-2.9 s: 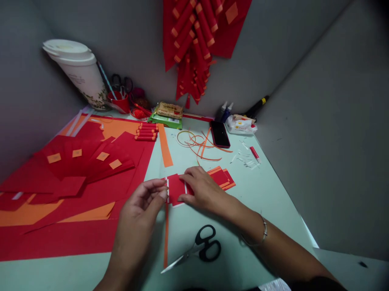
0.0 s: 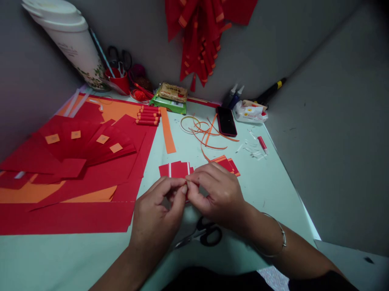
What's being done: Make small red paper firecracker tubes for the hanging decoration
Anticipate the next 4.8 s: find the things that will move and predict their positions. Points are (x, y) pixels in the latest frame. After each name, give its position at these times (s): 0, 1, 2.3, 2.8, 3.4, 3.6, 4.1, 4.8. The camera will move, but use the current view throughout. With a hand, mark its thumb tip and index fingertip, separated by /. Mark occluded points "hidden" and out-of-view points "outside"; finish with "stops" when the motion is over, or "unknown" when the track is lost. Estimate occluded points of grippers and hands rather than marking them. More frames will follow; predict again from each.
left hand: (185, 187)/(187, 188) (183, 186)/(187, 185) (180, 183)/(182, 181) (183, 186)/(188, 183) stops
right hand: (193, 181)/(188, 189) (193, 181)/(187, 186) (191, 189)/(180, 183) (192, 181)/(185, 184) (191, 181)/(184, 185) (191, 181)/(184, 184) (194, 181)/(185, 184) (197, 184)/(193, 188)

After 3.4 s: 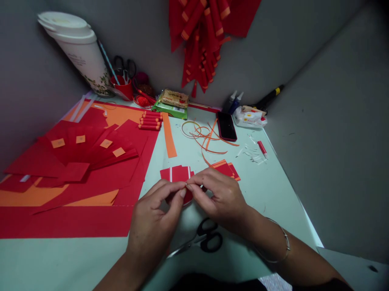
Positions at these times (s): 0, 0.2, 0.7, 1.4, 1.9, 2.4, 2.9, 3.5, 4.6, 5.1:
red paper rectangle with taped edges: (187, 196) (187, 196) (187, 193) (188, 192) (186, 195) (164, 176) (161, 175) (166, 176) (184, 192) (186, 193)
narrow orange paper strip: hidden hidden hidden hidden (170, 225) (170, 225) (170, 225) (172, 210) (189, 187) (187, 185)
white tape backing strip: hidden hidden hidden (191, 185) (213, 173) hidden hidden hidden hidden hidden
left hand: (184, 190)/(190, 188) (184, 190)/(189, 188) (185, 191)/(190, 189) (186, 190)/(190, 186) (175, 183)/(174, 182) (154, 173)/(146, 168) (149, 172)/(141, 168) (156, 172)/(150, 168) (179, 184)/(178, 181) (182, 185)/(184, 176)
right hand: (192, 185)/(185, 189) (192, 185)/(185, 188) (196, 185)/(187, 188) (198, 188)/(195, 192) (221, 168)/(221, 171) (204, 168)/(200, 168) (191, 207)/(182, 213) (174, 244)/(175, 245) (191, 190)/(188, 183) (191, 189)/(191, 190)

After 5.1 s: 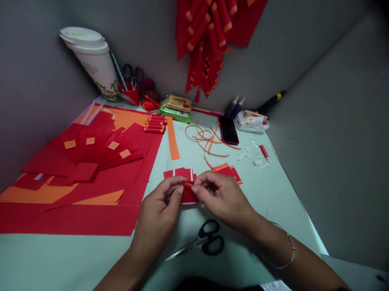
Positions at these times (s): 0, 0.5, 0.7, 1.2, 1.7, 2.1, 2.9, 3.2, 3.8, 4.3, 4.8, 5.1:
left hand: (185, 186)/(187, 178) (185, 187)/(188, 181) (185, 188)/(188, 181) (186, 188)/(188, 182) (186, 189)/(189, 185) (184, 187)/(188, 185) (186, 191)/(189, 188) (187, 189)/(186, 190) (183, 185)/(181, 188) (189, 187)/(186, 186) (187, 187)/(185, 189) (185, 185)/(183, 188)
right hand: (194, 190)/(194, 192) (196, 191)/(194, 193) (196, 191)/(194, 193) (196, 191)/(194, 194) (195, 192)/(194, 193) (193, 190)/(192, 182) (194, 190)/(192, 191) (193, 191)/(192, 191) (196, 189)/(194, 189) (197, 192)/(194, 193) stops

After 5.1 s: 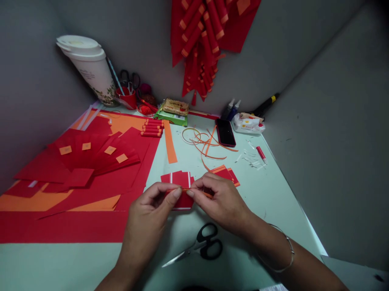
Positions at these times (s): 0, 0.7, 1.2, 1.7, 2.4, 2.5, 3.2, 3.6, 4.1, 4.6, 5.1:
red paper rectangle with taped edges: (183, 200) (182, 200) (178, 200) (180, 209) (176, 205) (175, 205) (170, 204) (171, 204) (175, 206) stops
narrow orange paper strip: (186, 190) (186, 189) (188, 188) (190, 195) (181, 183) (180, 183) (173, 179) (175, 181) (177, 183) stops
black-handled scissors: (196, 246) (196, 246) (196, 246) (196, 246) (195, 247) (195, 247) (208, 211) (202, 207) (200, 208) (198, 209) (197, 209)
left hand: (182, 189)/(179, 192) (180, 187)/(181, 189) (172, 184)/(175, 181) (188, 195)/(183, 197) (179, 188)/(177, 185) (177, 188)/(177, 185) (170, 186)/(169, 185) (171, 185)/(171, 189) (174, 188)/(172, 189) stops
right hand: (190, 192)/(191, 197) (191, 191)/(191, 194) (194, 190)/(191, 192) (197, 200)/(189, 200) (216, 261)/(207, 261) (210, 259)/(202, 255) (222, 228)/(205, 207) (215, 225)/(199, 203) (211, 225)/(196, 205) (205, 227)/(192, 204) (205, 226)/(191, 205)

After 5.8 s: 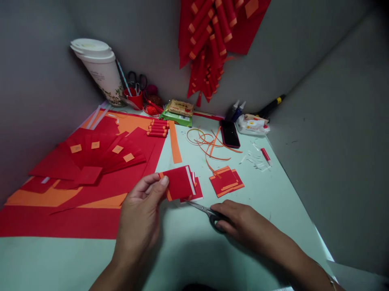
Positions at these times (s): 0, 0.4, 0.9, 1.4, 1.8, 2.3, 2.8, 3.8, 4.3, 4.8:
red paper rectangle with taped edges: (177, 184) (189, 182) (195, 200) (198, 208) (198, 207) (199, 207) (199, 206) (197, 200) (175, 183) (174, 183)
narrow orange paper strip: (186, 199) (186, 209) stops
white tape backing strip: hidden hidden hidden hidden hidden hidden (203, 194) (211, 195) (211, 261) (219, 275)
left hand: (170, 177)/(163, 176) (185, 186)/(174, 184) (193, 191)/(190, 192) (198, 199)/(198, 201) (196, 200)/(201, 201) (196, 200)/(201, 202) (198, 199)/(200, 201) (188, 192)/(188, 193) (164, 179)/(161, 175) (163, 178)/(160, 173)
right hand: (221, 224)/(209, 216) (211, 199)/(206, 180) (208, 189)/(201, 184) (205, 198)/(197, 195) (205, 197)/(198, 199) (205, 195)/(198, 197) (208, 195)/(202, 196) (217, 199)/(214, 201) (222, 252)/(213, 256) (183, 209)/(184, 200)

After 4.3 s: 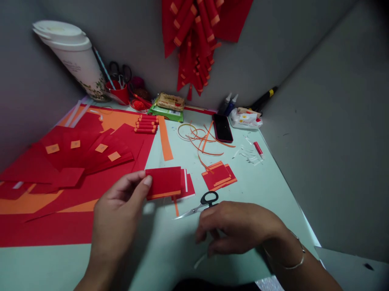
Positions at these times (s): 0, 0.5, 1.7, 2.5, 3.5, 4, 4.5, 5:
red paper rectangle with taped edges: (163, 183) (161, 182) (180, 195) stops
narrow orange paper strip: (176, 207) (176, 207) (179, 183) stops
white tape backing strip: (201, 260) (209, 273) stops
left hand: (150, 178)/(147, 175) (148, 178)/(146, 173) (175, 186)/(174, 183) (174, 186)/(176, 183) (175, 188)/(177, 186) stops
right hand: (213, 250)/(203, 254) (174, 207)/(175, 199) (191, 184)/(189, 183) (189, 186)/(188, 184) (192, 185)/(188, 185) (192, 186)/(188, 184) (191, 184)/(190, 181) (189, 183)/(191, 178)

